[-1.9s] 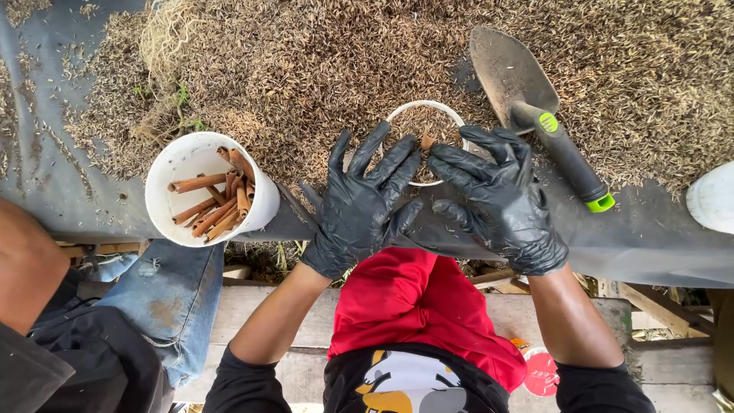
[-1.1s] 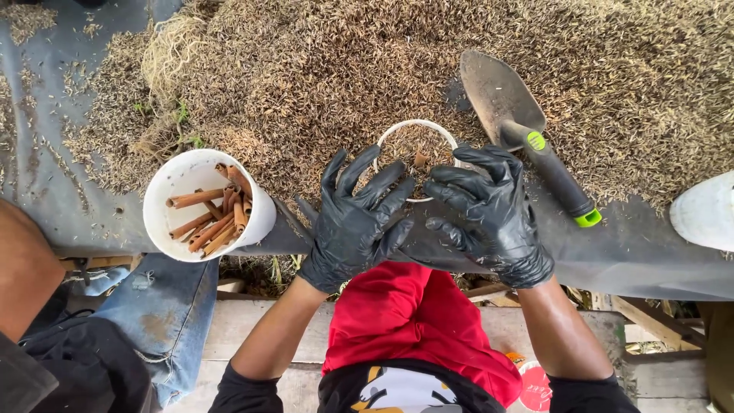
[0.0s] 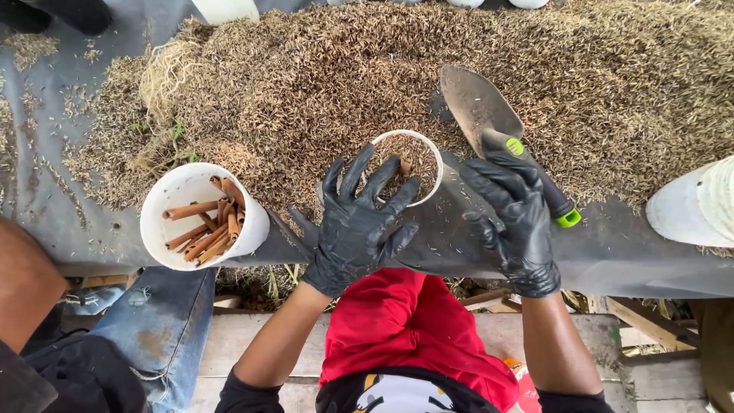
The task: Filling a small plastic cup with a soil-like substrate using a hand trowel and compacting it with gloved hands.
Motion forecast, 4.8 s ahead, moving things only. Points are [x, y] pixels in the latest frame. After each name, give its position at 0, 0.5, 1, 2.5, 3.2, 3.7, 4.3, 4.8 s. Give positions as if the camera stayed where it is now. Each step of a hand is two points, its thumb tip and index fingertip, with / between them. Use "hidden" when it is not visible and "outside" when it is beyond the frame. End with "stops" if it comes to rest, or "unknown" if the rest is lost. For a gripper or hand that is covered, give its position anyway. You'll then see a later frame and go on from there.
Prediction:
hand trowel with gray and green handle: [503, 142] [503, 142] [503, 142] [503, 142] [503, 142] [551, 121] [520, 117] [487, 109]
left hand: [411, 209]/[410, 168] [420, 204]/[415, 168] [424, 204]/[413, 172] [420, 214]/[413, 177] [410, 220]/[412, 180] [433, 209]/[384, 150] [426, 220]/[380, 159] [430, 234]/[394, 183]
right hand: [463, 215]/[461, 167] [480, 215]/[479, 189] [488, 207]/[485, 186] [626, 216]/[664, 152] [529, 211]/[521, 163] [580, 179]/[585, 141] [548, 126]/[569, 134] [504, 124]/[515, 121]

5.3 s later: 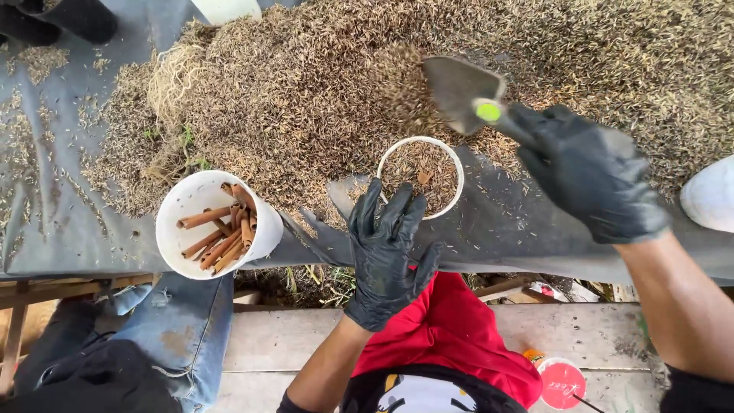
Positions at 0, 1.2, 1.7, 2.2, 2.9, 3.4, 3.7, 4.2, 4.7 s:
hand trowel with gray and green handle: [493, 112] [470, 104] [470, 104] [470, 104] [501, 95] [545, 100] [541, 115] [508, 105] [522, 109]
left hand: [437, 243]/[421, 198] [429, 236]/[425, 200] [418, 229]/[419, 192] [430, 228]/[417, 166] [423, 226]/[392, 168] [452, 209]/[401, 139] [441, 217]/[392, 139] [441, 210]/[392, 141] [442, 224]/[393, 152]
right hand: [516, 141]/[504, 106] [576, 95]/outside unknown

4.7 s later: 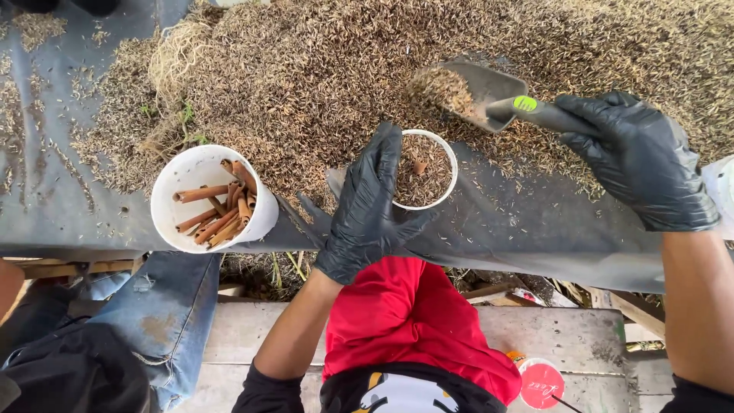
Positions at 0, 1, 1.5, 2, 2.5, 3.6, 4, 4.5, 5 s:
hand trowel with gray and green handle: [520, 106] [527, 129] [542, 128] [510, 102] [502, 99] stops
left hand: [438, 212]/[395, 136] [439, 203]/[388, 123] [434, 203]/[405, 133] [427, 192]/[418, 131] [419, 198]/[408, 130] [425, 210]/[419, 131] [419, 215]/[416, 136] [416, 212]/[412, 140] [424, 216]/[411, 137]
right hand: [561, 136]/[556, 99] [606, 150]/[591, 113] [624, 155]/[611, 108] [549, 133]/[553, 100] [501, 146]/[493, 93] [462, 166]/[413, 143] [449, 191]/[426, 148] [432, 206]/[423, 142] [444, 185]/[424, 144]

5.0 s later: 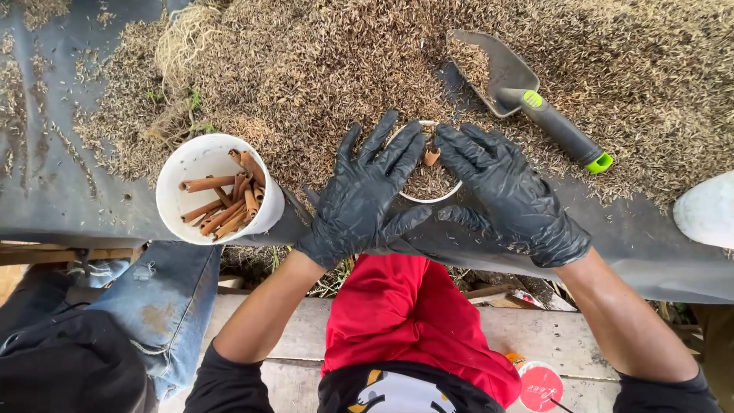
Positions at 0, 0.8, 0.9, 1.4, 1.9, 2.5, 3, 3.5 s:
hand trowel with gray and green handle: [523, 98] [523, 98] [523, 99] [555, 100] [548, 117] [567, 98] [552, 101] [548, 103]
left hand: [434, 216]/[426, 135] [438, 209]/[438, 133] [436, 214]/[437, 136] [441, 217]/[409, 119] [451, 195]/[389, 128] [452, 197]/[394, 126] [438, 201]/[421, 123] [436, 217]/[421, 143]
right hand: [456, 185]/[438, 143] [503, 156]/[499, 96] [521, 136]/[546, 85] [584, 129]/[585, 88] [581, 98]/[616, 105] [617, 82]/[645, 93] [581, 108]/[586, 120] [478, 171]/[448, 132]

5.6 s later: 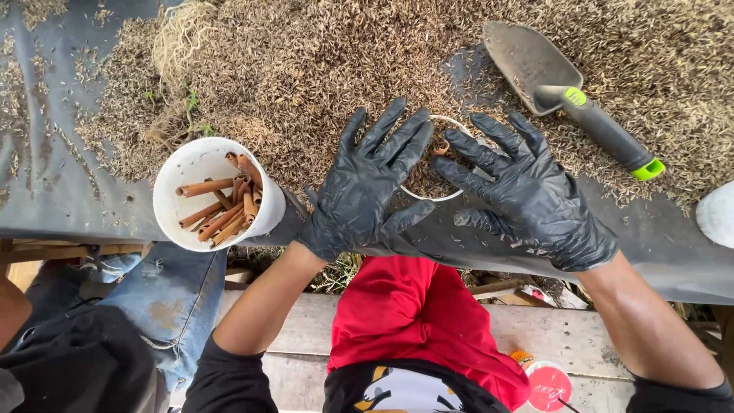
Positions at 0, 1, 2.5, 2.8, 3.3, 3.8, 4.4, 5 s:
left hand: [440, 211]/[433, 127] [439, 204]/[443, 131] [421, 195]/[429, 138] [434, 213]/[432, 129] [433, 210]/[431, 125] [435, 211]/[433, 120] [409, 144]/[416, 117] [444, 212]/[430, 114]
right hand: [449, 206]/[432, 160] [472, 163]/[439, 142] [440, 220]/[443, 149] [453, 207]/[451, 144] [467, 187]/[447, 138] [457, 183]/[444, 129] [484, 158]/[447, 111] [447, 196]/[454, 110]

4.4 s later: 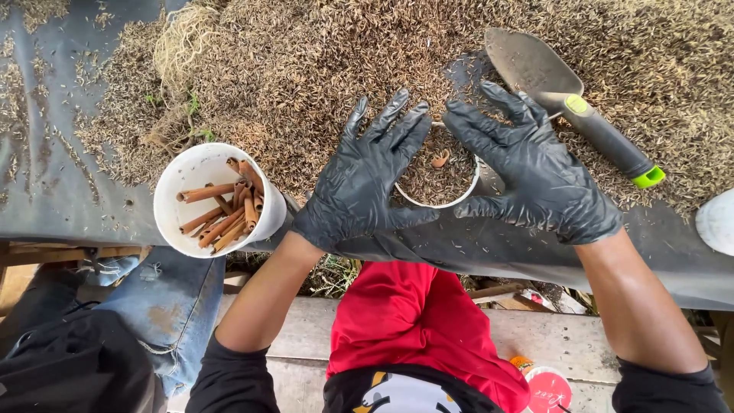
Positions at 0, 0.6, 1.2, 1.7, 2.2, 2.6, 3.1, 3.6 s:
left hand: [408, 152]/[415, 126] [443, 221]/[430, 124] [440, 228]/[426, 129] [422, 218]/[421, 149] [411, 202]/[415, 151] [430, 235]/[433, 179] [434, 231]/[424, 167] [435, 231]/[423, 167]
right hand: [483, 168]/[447, 121] [446, 205]/[454, 121] [443, 209]/[454, 129] [417, 233]/[447, 145] [444, 224]/[464, 144] [444, 249]/[450, 176] [451, 241]/[439, 183] [450, 235]/[437, 186]

